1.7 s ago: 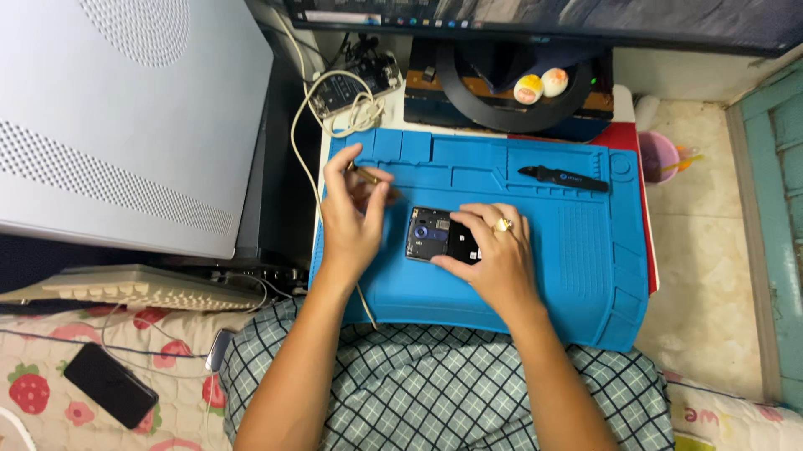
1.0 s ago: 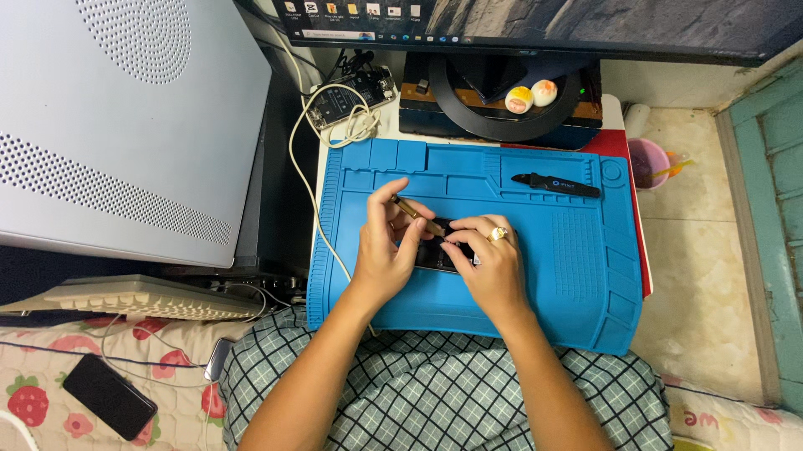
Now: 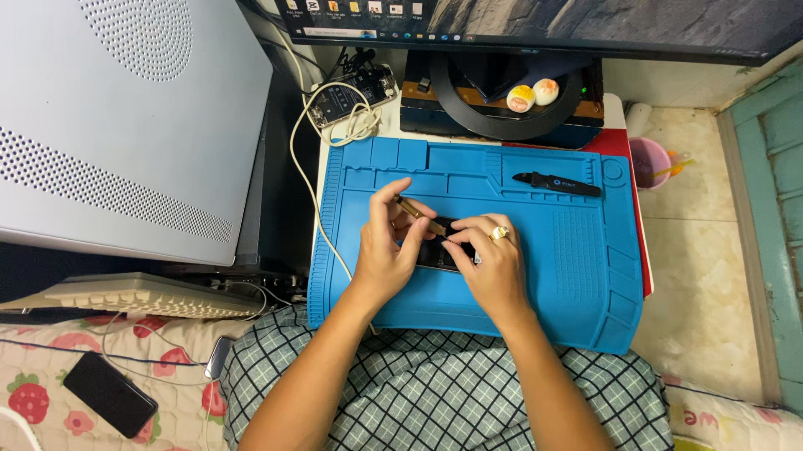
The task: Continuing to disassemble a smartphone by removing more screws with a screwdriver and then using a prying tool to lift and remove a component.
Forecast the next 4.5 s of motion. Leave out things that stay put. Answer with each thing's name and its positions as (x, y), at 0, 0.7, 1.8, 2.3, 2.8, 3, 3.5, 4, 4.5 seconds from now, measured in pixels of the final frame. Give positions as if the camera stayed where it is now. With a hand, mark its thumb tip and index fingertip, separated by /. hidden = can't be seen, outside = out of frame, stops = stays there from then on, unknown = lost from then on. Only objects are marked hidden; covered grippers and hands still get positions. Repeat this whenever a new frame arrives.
small brass-colored screwdriver: (419, 217) (423, 218) (409, 212) (408, 212) (394, 210) (380, 211) (382, 219) hidden hidden
left hand: (423, 218)/(408, 183) (428, 221)/(413, 186) (412, 213)/(399, 181) (411, 213)/(399, 178) (407, 211)/(393, 178) (393, 209)/(384, 179) (398, 215)/(395, 196) (410, 225)/(412, 208) (418, 231)/(432, 213)
right hand: (446, 240)/(454, 244) (447, 240)/(455, 244) (426, 268)/(445, 221) (425, 269)/(444, 221) (426, 269)/(446, 221) (427, 265)/(448, 221) stops

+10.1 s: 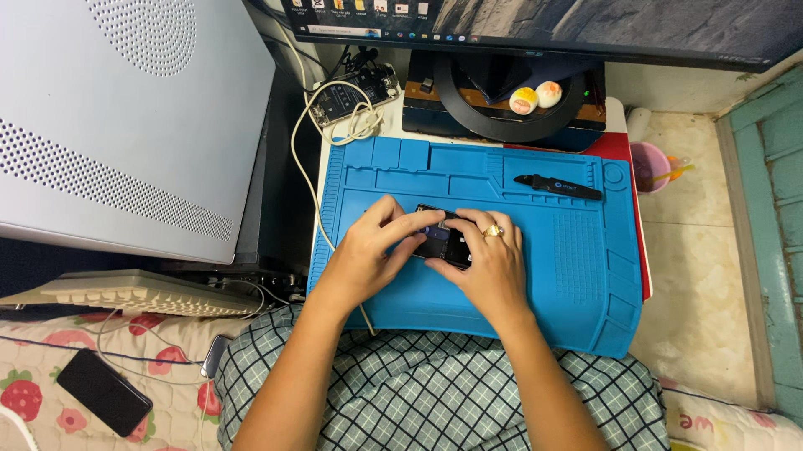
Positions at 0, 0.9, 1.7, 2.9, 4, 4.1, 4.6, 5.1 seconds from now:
small brass-colored screwdriver: hidden (350, 190) (360, 189) (413, 215) (418, 219) (418, 220) (410, 218) (421, 231)
left hand: (421, 234)/(443, 213) (355, 190)/(326, 148) (364, 189)/(343, 152) (418, 217)/(402, 175) (420, 221)/(409, 180) (421, 221)/(409, 181) (417, 218)/(403, 178) (436, 239)/(435, 206)
right hand: (429, 259)/(449, 228) (430, 261)/(448, 228) (434, 250)/(449, 226) (447, 236)/(453, 239) (448, 236)/(454, 241) (447, 237)/(455, 241) (451, 236)/(460, 240) (455, 232)/(459, 236)

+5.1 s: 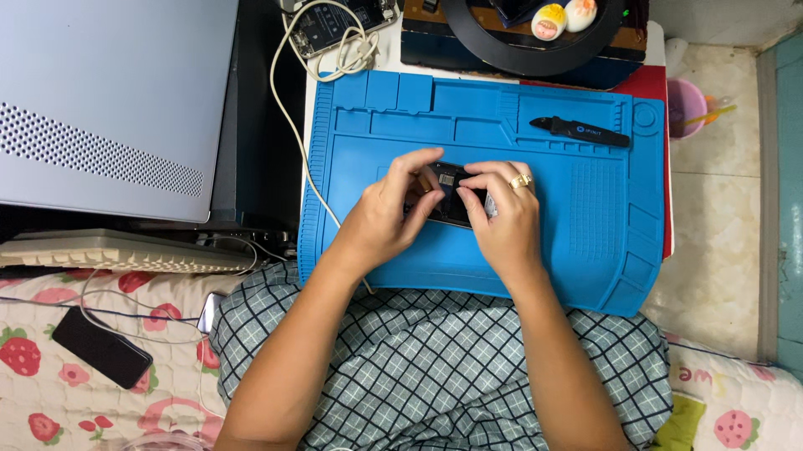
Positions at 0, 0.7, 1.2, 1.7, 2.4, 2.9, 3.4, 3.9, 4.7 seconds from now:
left hand: (438, 192)/(438, 153) (461, 207)/(484, 200) (469, 206)/(486, 197) (463, 202)/(474, 192) (460, 198)/(472, 190) (464, 201)/(475, 192) stops

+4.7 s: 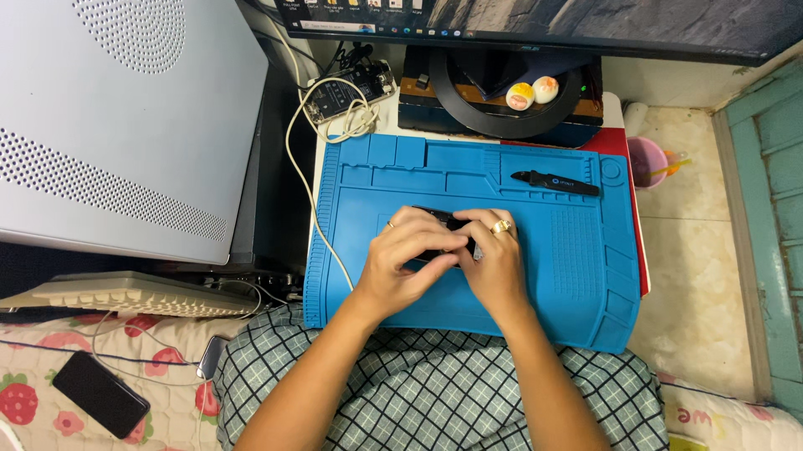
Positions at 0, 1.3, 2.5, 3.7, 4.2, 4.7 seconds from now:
small brass-colored screwdriver: hidden hidden (418, 221) (417, 219) (414, 218) (398, 214)
left hand: (459, 250)/(466, 241) (456, 249)/(466, 240) (420, 220)/(408, 196) (416, 218)/(402, 194) (419, 218)/(402, 198) (404, 209)/(377, 185)
right hand: (456, 234)/(459, 242) (458, 236)/(460, 243) (445, 236)/(451, 241) (447, 235)/(453, 241) (447, 236)/(454, 241) (427, 257)/(450, 211)

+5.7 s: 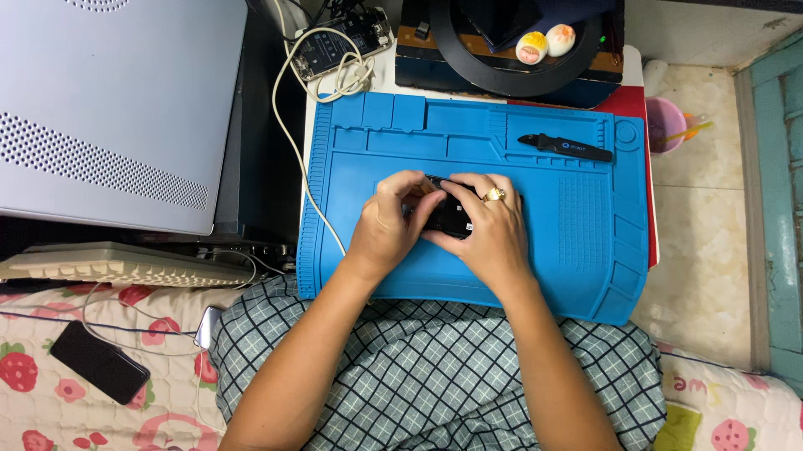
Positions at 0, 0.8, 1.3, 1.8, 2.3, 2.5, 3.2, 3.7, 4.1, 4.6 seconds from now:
left hand: (440, 192)/(420, 176) (448, 196)/(449, 188) (452, 198)/(451, 193) (452, 199)/(460, 193) (456, 203)/(463, 196) (452, 200)/(460, 195) (462, 206)/(465, 182) (451, 199)/(460, 178) (425, 187)/(413, 155) (434, 193)/(410, 152)
right hand: (427, 234)/(442, 186) (428, 229)/(447, 196) (431, 229)/(447, 196) (432, 228)/(449, 200) (438, 229)/(449, 203) (436, 229)/(449, 201) (435, 225)/(451, 202) (435, 227)/(450, 198) (433, 240)/(439, 184) (440, 211)/(442, 206)

